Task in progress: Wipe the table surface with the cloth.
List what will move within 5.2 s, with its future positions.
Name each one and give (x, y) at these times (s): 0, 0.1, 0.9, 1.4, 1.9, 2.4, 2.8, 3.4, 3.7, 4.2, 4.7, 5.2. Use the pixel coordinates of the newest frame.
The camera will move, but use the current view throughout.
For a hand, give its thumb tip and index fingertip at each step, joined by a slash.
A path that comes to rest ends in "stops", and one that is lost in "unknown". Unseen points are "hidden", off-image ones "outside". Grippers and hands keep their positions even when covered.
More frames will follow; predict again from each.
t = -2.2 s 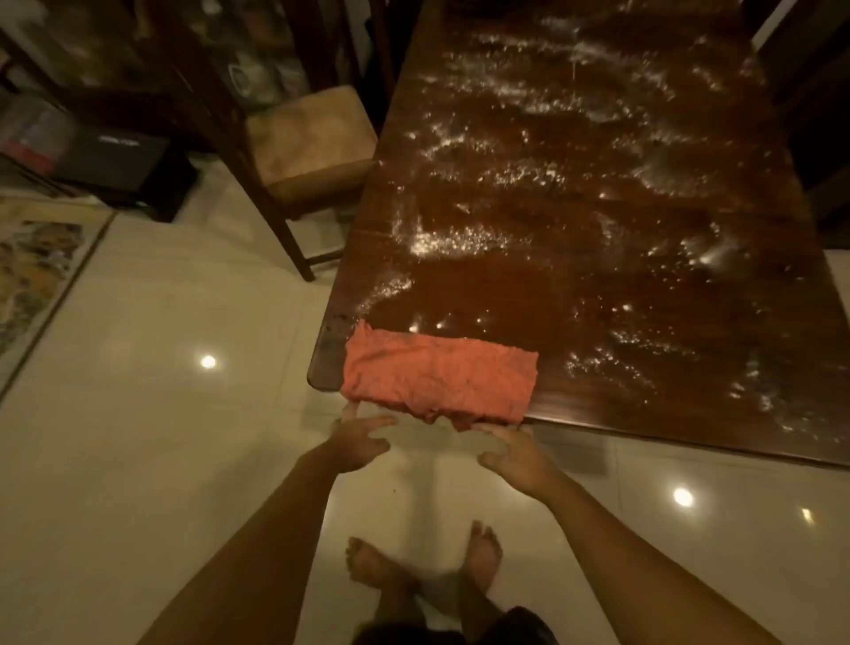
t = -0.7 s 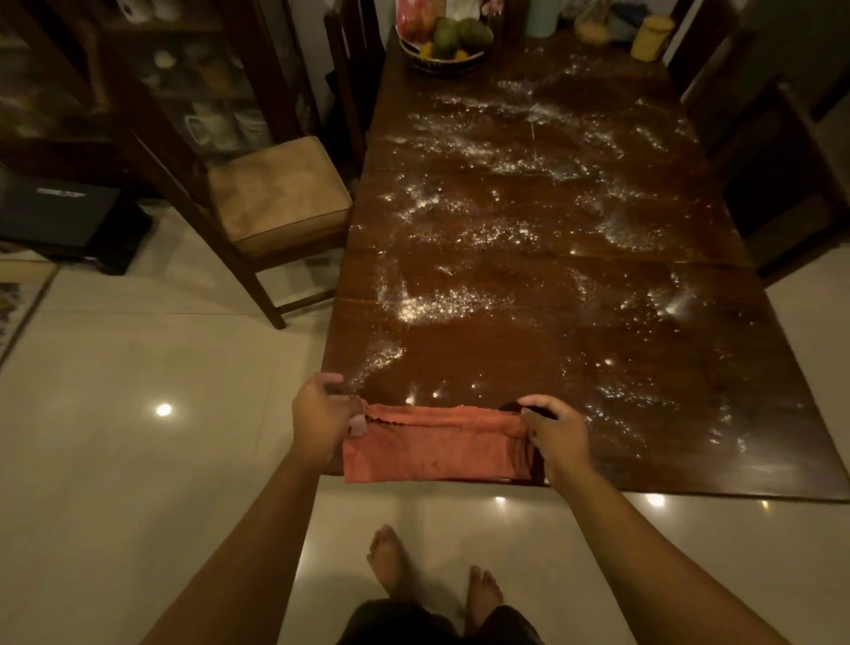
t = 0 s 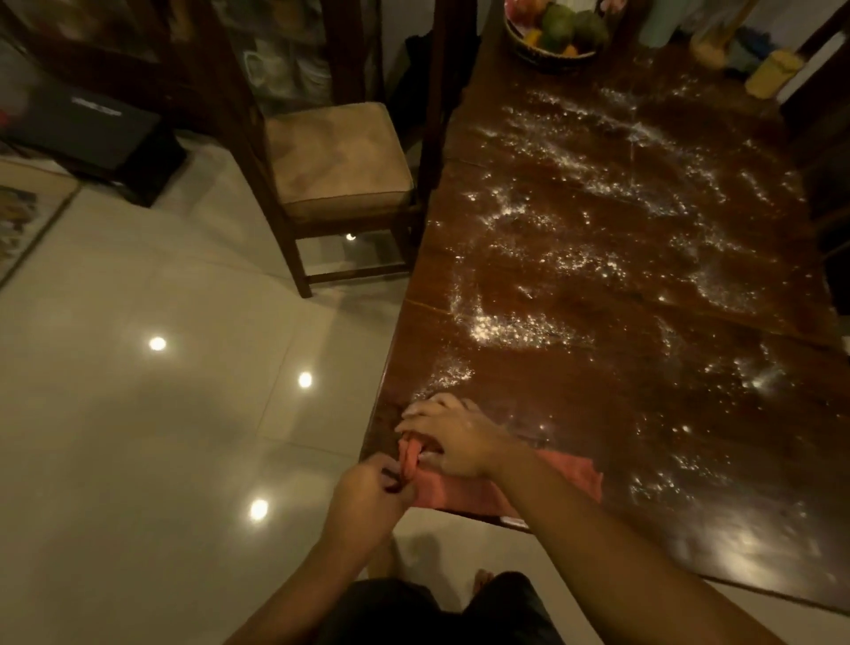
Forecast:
orange cleaning cloth: (485, 484) (480, 486) (580, 490) (583, 493) (581, 479) (496, 452) (484, 407) (478, 385) (445, 406) (484, 432) (528, 433) (627, 447)
left hand: (418, 486)/(402, 471) (421, 489)/(404, 475) (571, 490)/(561, 492) (623, 510)/(595, 501) (480, 476)/(458, 424) (401, 419)/(401, 372) (406, 417)/(399, 365) (392, 412)/(387, 366) (357, 413)/(369, 397) (365, 455)/(364, 428) (394, 452)/(369, 423) (513, 425)/(498, 386)
right hand: (421, 457)/(396, 426) (425, 453)/(399, 433) (569, 445)/(551, 444) (620, 483)/(582, 470) (559, 513)/(532, 483) (472, 481)/(447, 456) (451, 420)/(439, 389) (458, 405)/(437, 385) (435, 432)/(405, 425) (484, 460)/(453, 466) (530, 459)/(507, 470) (597, 465)/(577, 433)

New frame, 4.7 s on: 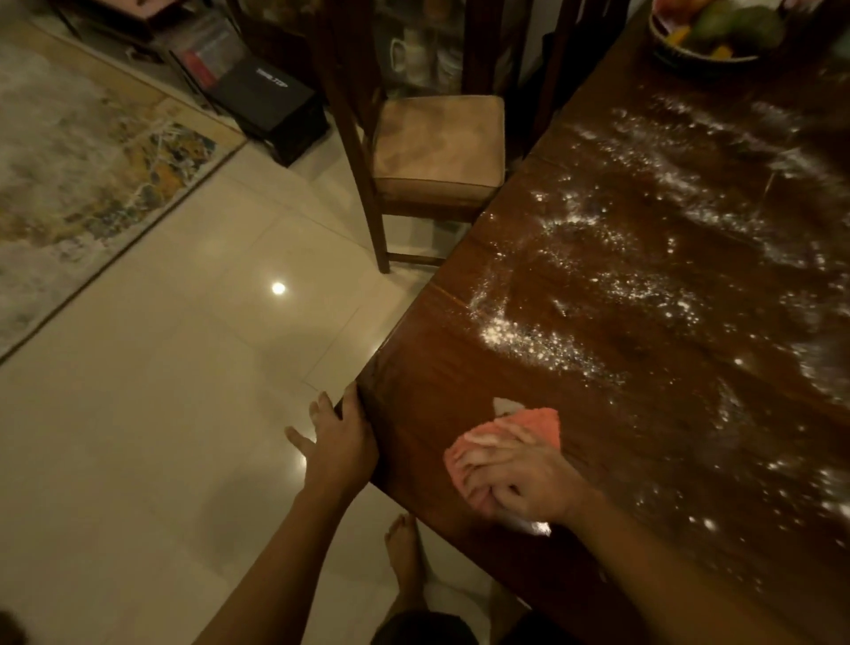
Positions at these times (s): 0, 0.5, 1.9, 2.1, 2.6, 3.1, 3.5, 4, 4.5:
orange cleaning cloth: (502, 453) (613, 514) (815, 609) (706, 572) (638, 523) (713, 608) outside outside outside
left hand: (361, 420)/(350, 385) (487, 439)/(489, 395) (635, 556)/(624, 480) (614, 553)/(615, 473) (557, 524)/(547, 449) (587, 532)/(592, 470) (741, 604)/(744, 539) (748, 611)/(751, 548) (763, 630)/(774, 576)
right hand: (496, 482)/(468, 482) (572, 520)/(561, 477) (775, 579)/(768, 527) (675, 586)/(641, 541) (617, 550)/(578, 521) outside/(663, 637) (817, 644)/(782, 596) outside outside

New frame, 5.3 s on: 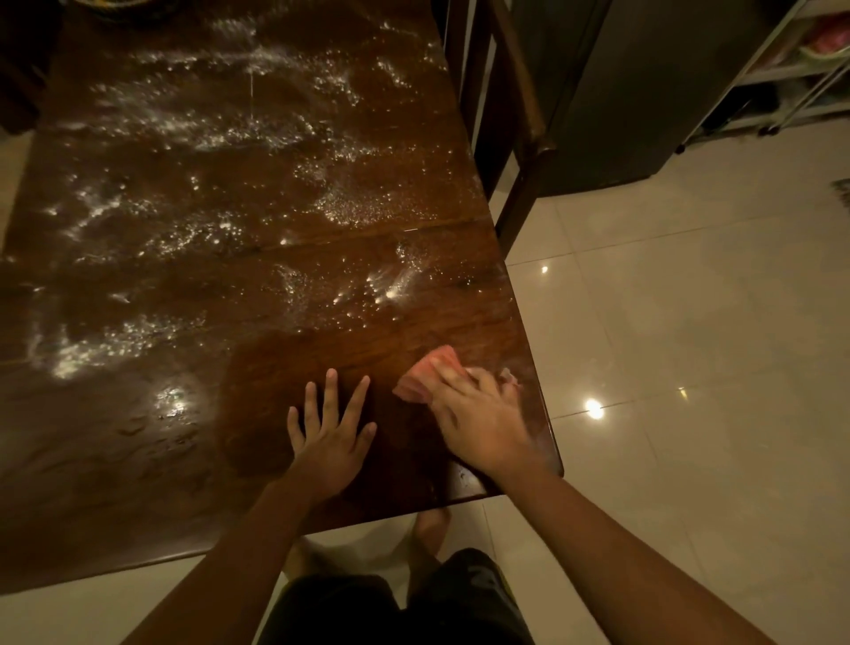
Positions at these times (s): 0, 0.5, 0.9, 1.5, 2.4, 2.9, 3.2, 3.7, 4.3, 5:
orange cleaning cloth: (454, 383) (462, 351) (488, 388) (474, 279) (443, 333) (358, 408) (294, 369) (323, 335) (376, 299) (388, 259)
left hand: (374, 421)/(364, 378) (374, 419)/(364, 376) (369, 433)/(369, 368) (368, 434)/(370, 361) (372, 432)/(356, 384) (222, 437)/(217, 387) (214, 436)/(202, 383) (206, 438)/(200, 385) (313, 384)/(296, 338) (314, 381)/(290, 337)
right hand: (440, 402)/(426, 368) (429, 362)/(426, 328) (486, 417)/(461, 385) (465, 291)/(463, 263) (431, 353)/(413, 331) (351, 432)/(328, 411) (271, 387)/(272, 357) (299, 341)/(303, 313) (382, 315)/(354, 300) (370, 265)/(360, 242)

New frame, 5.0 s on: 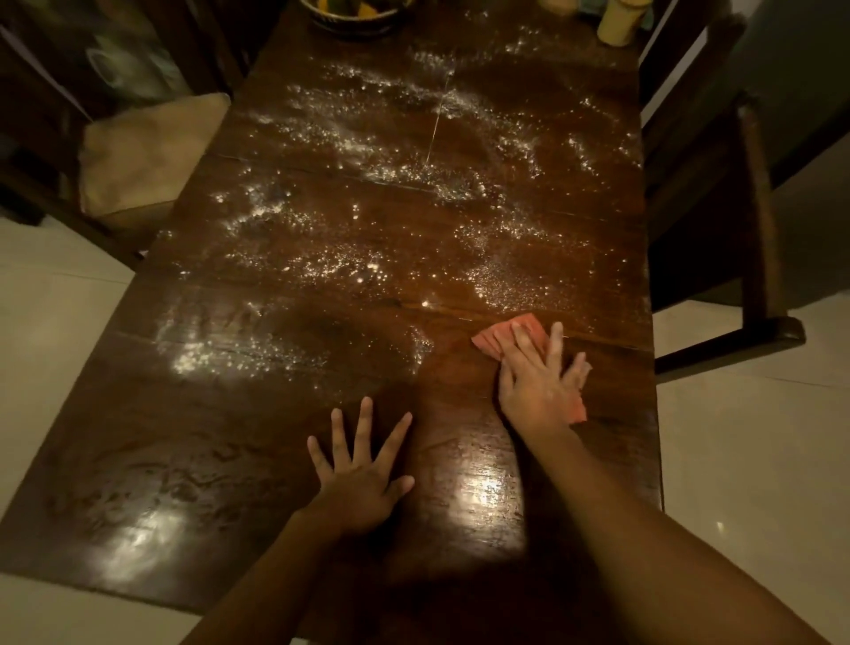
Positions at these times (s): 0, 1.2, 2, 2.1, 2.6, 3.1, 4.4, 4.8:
orange cleaning cloth: (529, 362) (291, 434) (308, 387) (311, 368) (293, 363) (206, 440) (205, 342) (203, 422)
left hand: (417, 475)/(408, 417) (162, 491)/(168, 431) (129, 415)/(150, 362) (129, 417)/(157, 363) (123, 427)/(151, 370) (53, 418)/(108, 392) (94, 316)/(144, 291) (94, 324)/(149, 294)
right hand: (508, 362)/(503, 331) (275, 447)/(259, 416) (301, 398)/(282, 360) (298, 364)/(300, 326) (263, 357)/(284, 326) (183, 409)/(221, 385) (196, 351)/(187, 320) (189, 414)/(196, 385)

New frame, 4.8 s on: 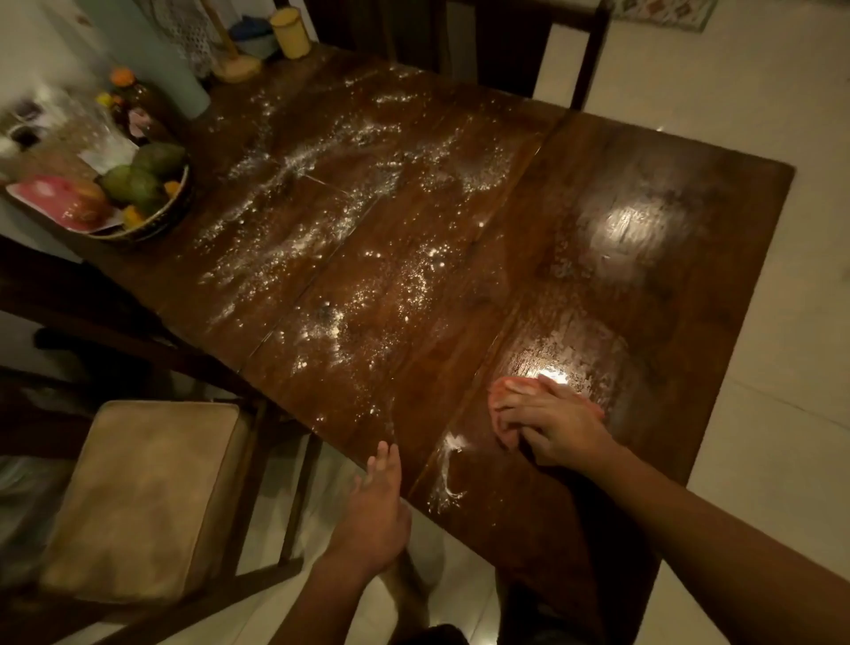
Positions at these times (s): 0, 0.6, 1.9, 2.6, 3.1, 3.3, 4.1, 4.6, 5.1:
orange cleaning cloth: (535, 410) (469, 425) (540, 364) (494, 385) (452, 234) (476, 280) (470, 276) (396, 257) (392, 220)
left hand: (402, 497)/(391, 435) (363, 494)/(387, 437) (395, 488)/(421, 438) (529, 390)/(503, 353) (462, 239)/(440, 225) (496, 291)/(482, 270) (463, 284)/(488, 269) (406, 278)/(419, 254) (396, 230)/(405, 200)
right hand: (521, 426)/(496, 412) (441, 425)/(427, 399) (530, 384)/(520, 346) (556, 349)/(553, 323) (553, 353)/(552, 322) (552, 353)/(551, 324) (551, 355)/(550, 325) (552, 350)/(553, 324) (500, 368)/(512, 335)

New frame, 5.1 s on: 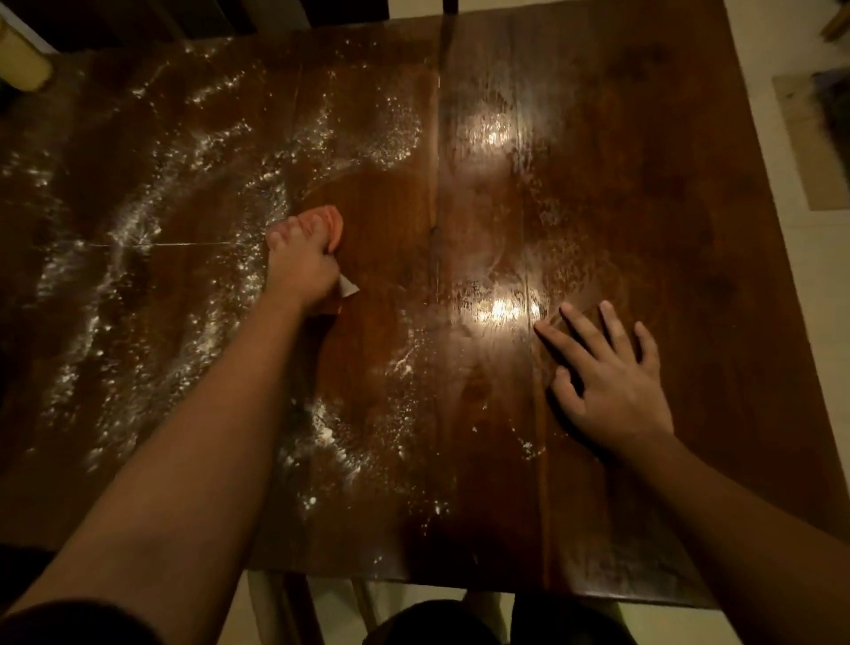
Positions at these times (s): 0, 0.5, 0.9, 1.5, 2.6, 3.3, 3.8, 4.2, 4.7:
orange cleaning cloth: (311, 250) (275, 369) (288, 366) (357, 295) (401, 279) (509, 421) (547, 435) (415, 519) (335, 524)
left hand: (325, 261)/(314, 217) (282, 381)/(277, 346) (297, 366)/(288, 322) (381, 299)/(369, 262) (436, 286)/(414, 240) (542, 436)/(546, 399) (583, 450)/(581, 404) (429, 545)/(431, 483) (350, 548)/(351, 491)
right hand: (559, 371)/(546, 322) (562, 372)/(546, 323) (562, 371)/(545, 322) (561, 372)/(545, 323) (562, 370)/(546, 321) (567, 366)/(545, 321) (582, 366)/(551, 333) (588, 390)/(561, 343) (469, 444)/(444, 390)

